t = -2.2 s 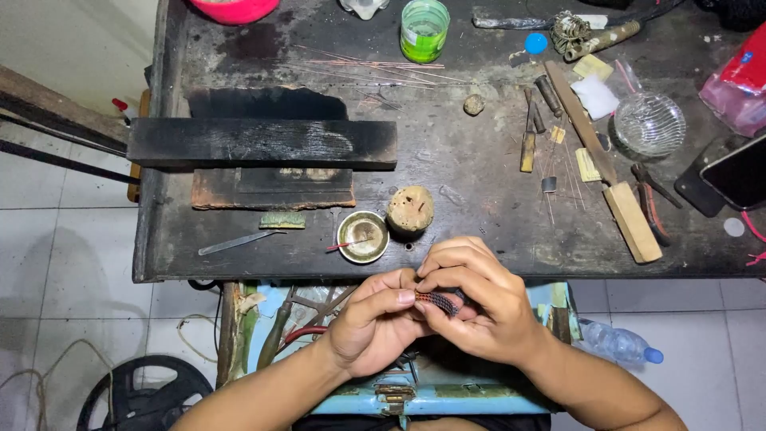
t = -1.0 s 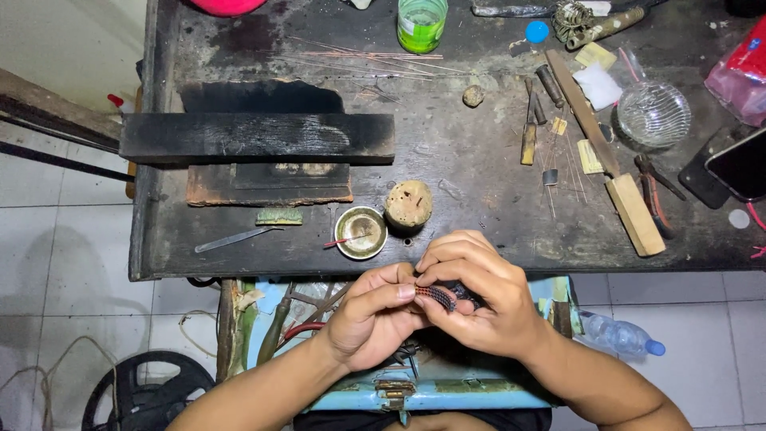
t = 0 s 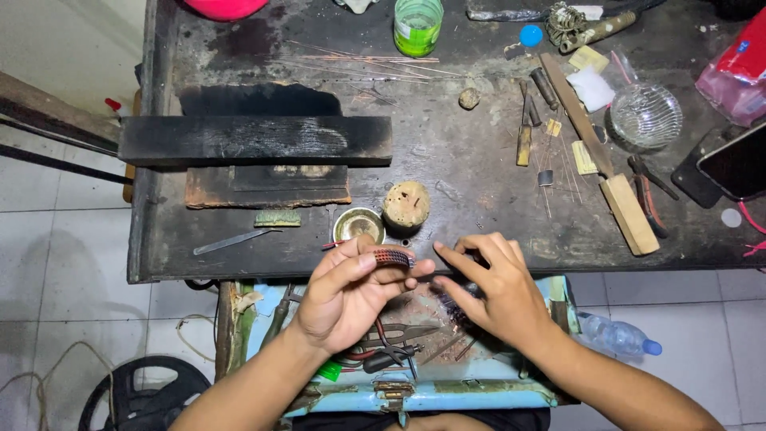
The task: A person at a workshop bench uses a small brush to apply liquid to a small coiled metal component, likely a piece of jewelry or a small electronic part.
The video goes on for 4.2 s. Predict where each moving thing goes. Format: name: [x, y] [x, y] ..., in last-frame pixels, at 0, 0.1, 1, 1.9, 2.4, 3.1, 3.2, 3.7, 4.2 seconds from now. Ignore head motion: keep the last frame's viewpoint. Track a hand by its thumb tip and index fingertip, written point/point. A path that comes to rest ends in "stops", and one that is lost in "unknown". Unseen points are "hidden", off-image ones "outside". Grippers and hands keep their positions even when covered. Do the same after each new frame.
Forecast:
curved copper wire mesh band: [393, 256] [395, 258] [416, 288] [422, 289] [422, 289] [422, 290] [422, 290] [424, 291] [425, 301]
left hand: [370, 258]/[373, 261] [373, 261]/[375, 263] [406, 291]/[396, 297] [410, 296]/[404, 299] [410, 296]/[408, 296] [412, 298]/[407, 299] [411, 299]/[408, 299] [408, 301]/[404, 305] [414, 307]/[412, 310]
right hand: [443, 277]/[440, 254] [447, 276]/[442, 266] [429, 302]/[421, 295] [443, 294]/[426, 296] [421, 299]/[426, 295] [420, 301]/[432, 297] [419, 300]/[431, 296] [429, 298]/[439, 285] [432, 308]/[445, 300]

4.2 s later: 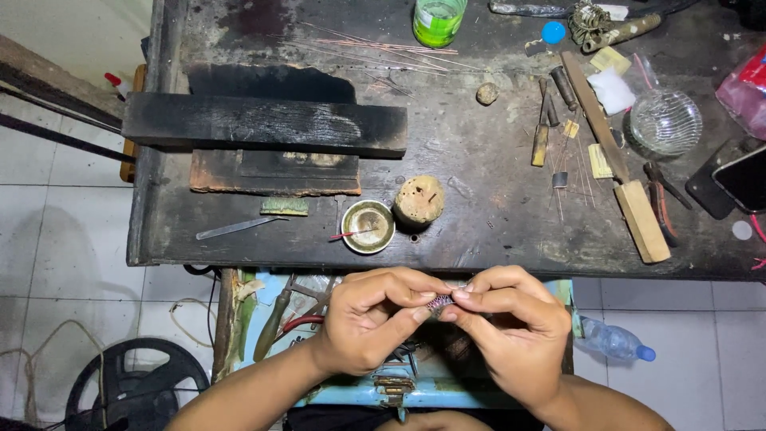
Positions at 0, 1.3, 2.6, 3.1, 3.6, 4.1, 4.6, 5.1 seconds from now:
curved copper wire mesh band: [439, 302] [442, 306] [440, 304] [440, 304] [440, 304] [439, 302] [407, 255] [409, 253]
left hand: [428, 307]/[427, 311] [423, 315]/[426, 316] [424, 312]/[423, 315] [423, 313]/[424, 314] [423, 311]/[421, 315] [425, 311]/[426, 313] [380, 269]/[382, 269] [384, 260]/[386, 258]
right hand: [444, 309]/[459, 301] [446, 322]/[459, 311] [447, 321]/[456, 312] [448, 321]/[457, 312] [445, 320]/[457, 311] [443, 317]/[456, 309] [444, 280]/[454, 246] [444, 274]/[442, 267]

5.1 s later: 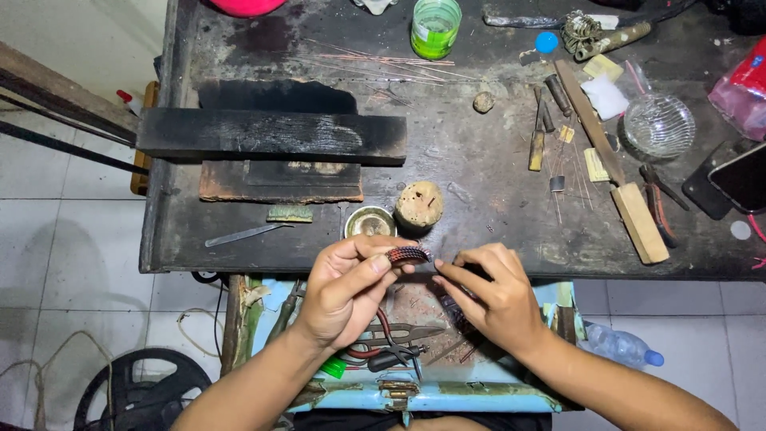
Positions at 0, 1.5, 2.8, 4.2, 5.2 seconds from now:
curved copper wire mesh band: [408, 254] [422, 279] [420, 273] [417, 267] [421, 265]
left hand: [384, 262]/[386, 259] [410, 288]/[408, 287] [411, 282]/[412, 280] [405, 275]/[405, 275] [402, 270]/[410, 270]
right hand: [443, 276]/[441, 269] [456, 295]/[427, 286] [455, 285]/[424, 282] [440, 285]/[427, 271] [438, 287]/[419, 274]

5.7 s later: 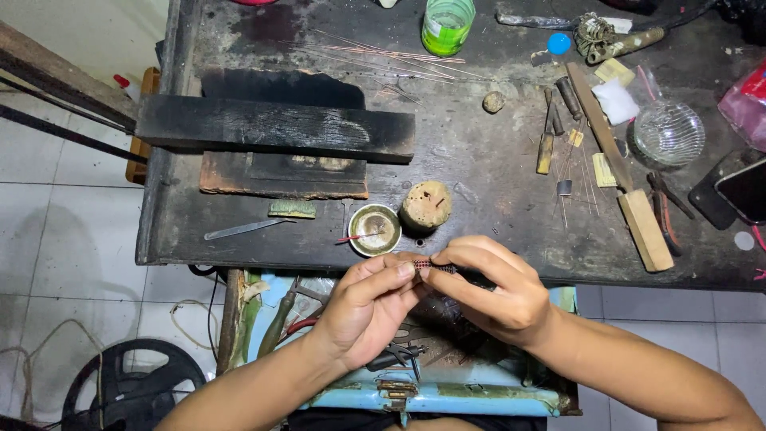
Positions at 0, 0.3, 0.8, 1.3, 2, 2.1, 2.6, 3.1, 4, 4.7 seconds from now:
curved copper wire mesh band: [430, 266] [429, 264] [430, 261] [438, 246] [448, 238] [450, 242] [454, 264] [452, 271] [454, 277] [452, 278]
left hand: [410, 270]/[413, 274] [410, 269]/[412, 272] [408, 266]/[409, 270] [421, 251]/[433, 242] [434, 241]/[439, 226] [432, 244]/[439, 231] [438, 271]/[444, 254] [426, 282]/[436, 269] [430, 295]/[438, 275] [426, 295]/[435, 280]
right hand: [447, 287]/[429, 273] [448, 285]/[431, 272] [452, 283]/[432, 270] [448, 257]/[475, 256] [460, 244]/[468, 233] [459, 248]/[467, 236] [461, 270]/[465, 258] [459, 272]/[460, 267] [462, 286]/[463, 278] [473, 287]/[466, 279]

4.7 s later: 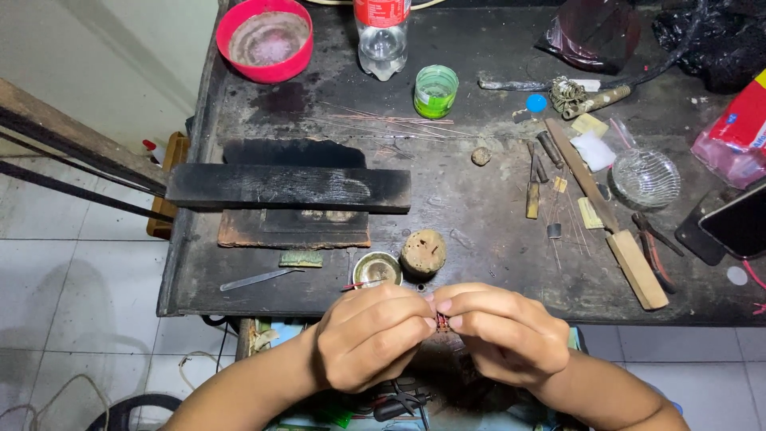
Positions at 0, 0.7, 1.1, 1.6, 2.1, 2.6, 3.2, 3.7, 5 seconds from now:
curved copper wire mesh band: [442, 321] [441, 321] [439, 320] [439, 303] [440, 300] [439, 296] [426, 275] [432, 277] [436, 277]
left hand: [417, 337]/[426, 323] [415, 339]/[426, 322] [414, 335]/[425, 321] [420, 310]/[419, 299] [425, 313]/[427, 301] [421, 293]/[426, 290] [428, 285]/[446, 275] [422, 287]/[431, 251] [416, 279]/[427, 274]
right hand: [463, 329]/[456, 321] [461, 321]/[457, 321] [460, 321]/[456, 320] [452, 306]/[457, 300] [452, 302]/[457, 296] [461, 316]/[467, 299] [435, 303]/[451, 297] [421, 303]/[430, 257] [453, 276]/[452, 267]

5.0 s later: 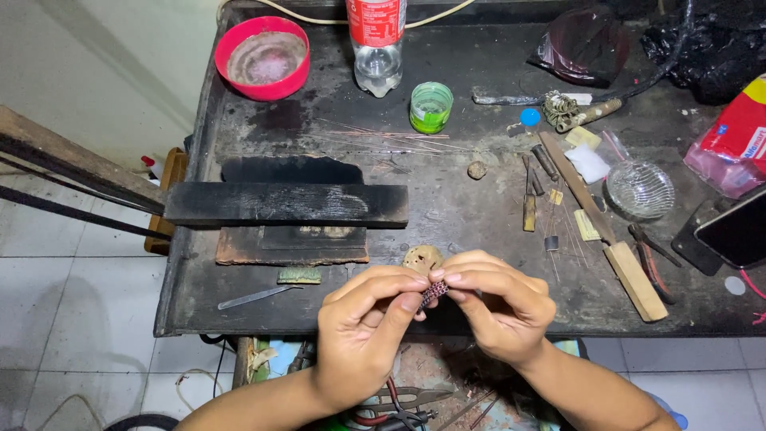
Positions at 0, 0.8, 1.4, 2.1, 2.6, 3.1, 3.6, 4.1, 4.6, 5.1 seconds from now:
left hand: [413, 296]/[424, 289] [422, 309]/[421, 290] [431, 318]/[420, 301] [435, 313]/[411, 292] [439, 307]/[423, 286] [425, 297]/[427, 294] [425, 301]/[423, 298] [423, 301]/[423, 298] stops
right hand: [450, 291]/[448, 282] [448, 303]/[446, 296] [463, 297]/[444, 284] [444, 295]/[440, 269] [442, 294]/[445, 280] [444, 293]/[447, 277] [444, 304]/[452, 296] stops

